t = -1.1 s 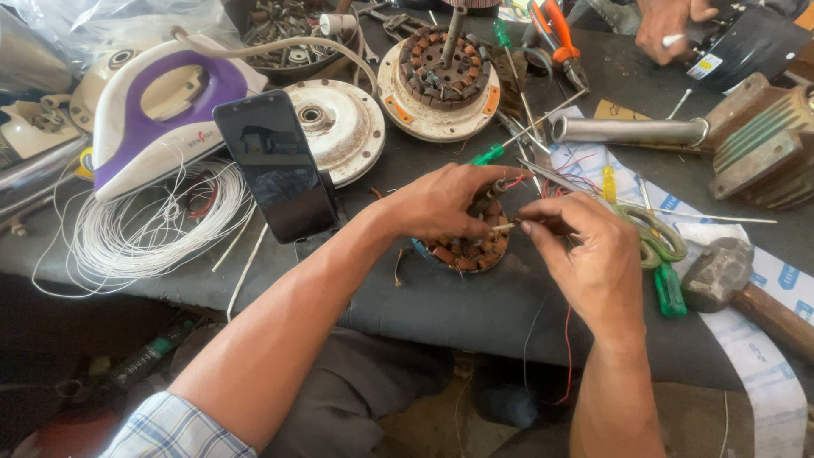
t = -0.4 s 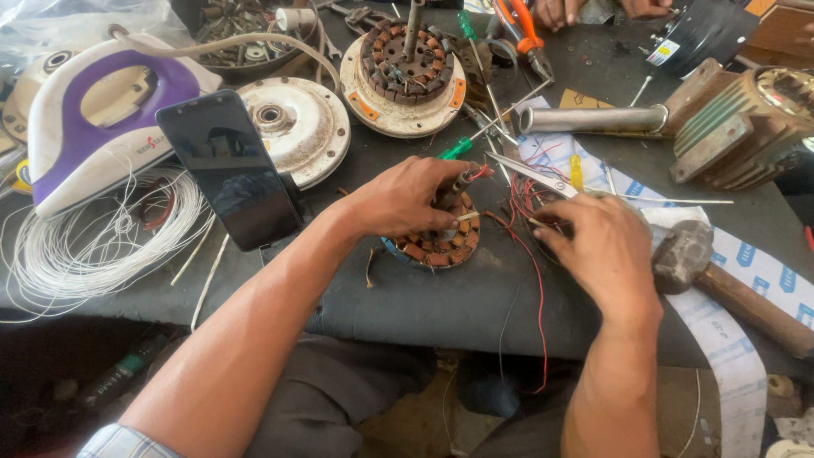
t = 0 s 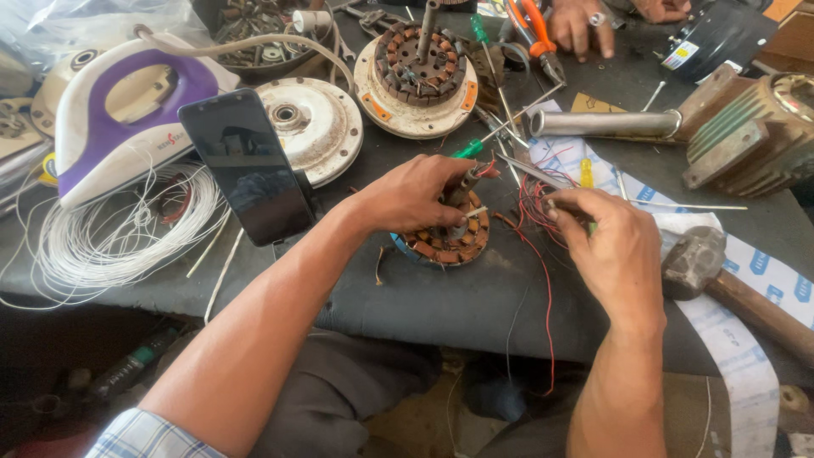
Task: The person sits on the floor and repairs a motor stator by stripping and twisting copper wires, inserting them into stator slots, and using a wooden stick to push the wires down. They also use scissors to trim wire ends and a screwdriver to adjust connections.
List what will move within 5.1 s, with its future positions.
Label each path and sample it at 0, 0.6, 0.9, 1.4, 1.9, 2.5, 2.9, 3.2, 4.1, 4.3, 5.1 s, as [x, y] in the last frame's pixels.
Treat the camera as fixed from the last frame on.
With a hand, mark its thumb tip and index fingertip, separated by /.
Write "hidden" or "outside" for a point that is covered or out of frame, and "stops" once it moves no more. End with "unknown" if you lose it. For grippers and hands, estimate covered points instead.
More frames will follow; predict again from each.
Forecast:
small cream insulating sleeve: [474, 212] [473, 211] [474, 218] [505, 207] [541, 196] [531, 200] [514, 206] [499, 214] [472, 215] [470, 214] [483, 222]
long red lead wire: [548, 293] [547, 338] [543, 322] [546, 316] [544, 302] [544, 302] [544, 302] [544, 302] hidden hidden [530, 308]
left hand: [457, 222]/[496, 167] [458, 222]/[492, 168] [463, 231]/[498, 168] [482, 225]/[501, 169] [482, 227]/[503, 162] [480, 229]/[503, 164] [480, 229]/[503, 161] [477, 228]/[503, 166] [459, 228]/[494, 153] [463, 227]/[491, 154] [473, 229]/[503, 159]
right hand: [554, 210]/[555, 191] [480, 239]/[485, 225] [499, 222]/[503, 210] [506, 211]/[520, 209] [542, 199]/[543, 173] [532, 202]/[531, 179] [515, 209]/[514, 192] [504, 218]/[505, 203] [483, 222]/[492, 206] [481, 226]/[489, 209] [497, 229]/[503, 215]

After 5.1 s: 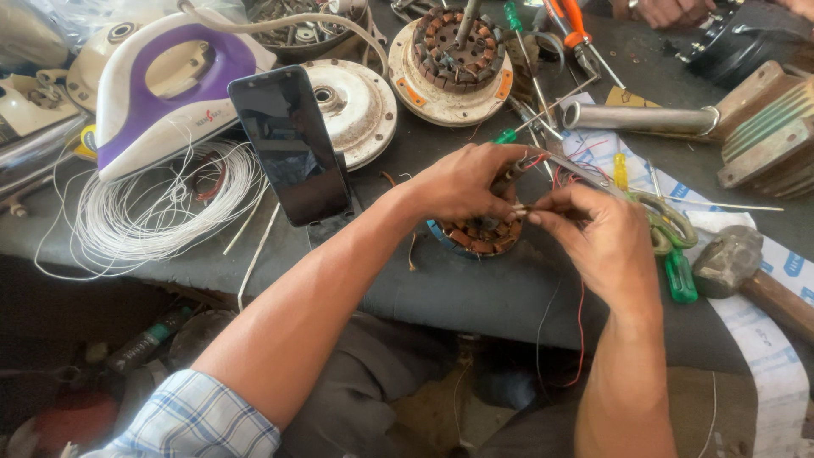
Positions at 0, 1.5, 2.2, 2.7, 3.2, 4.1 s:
long red lead wire: [582, 295] [581, 316] [581, 367] [584, 380] [579, 345] [579, 386]
copper-wound stator with blue rim: [474, 221] [474, 222] [458, 212] stops
left hand: [509, 218]/[543, 149] [499, 230]/[537, 152] [522, 242]/[532, 152] [506, 249]/[507, 169] [501, 248]/[507, 173] [499, 248]/[504, 172]
right hand: [535, 218]/[541, 205] [521, 237]/[524, 226] [521, 245]/[524, 231] [520, 242]/[524, 229] [521, 233]/[519, 250] [522, 252]/[530, 243]

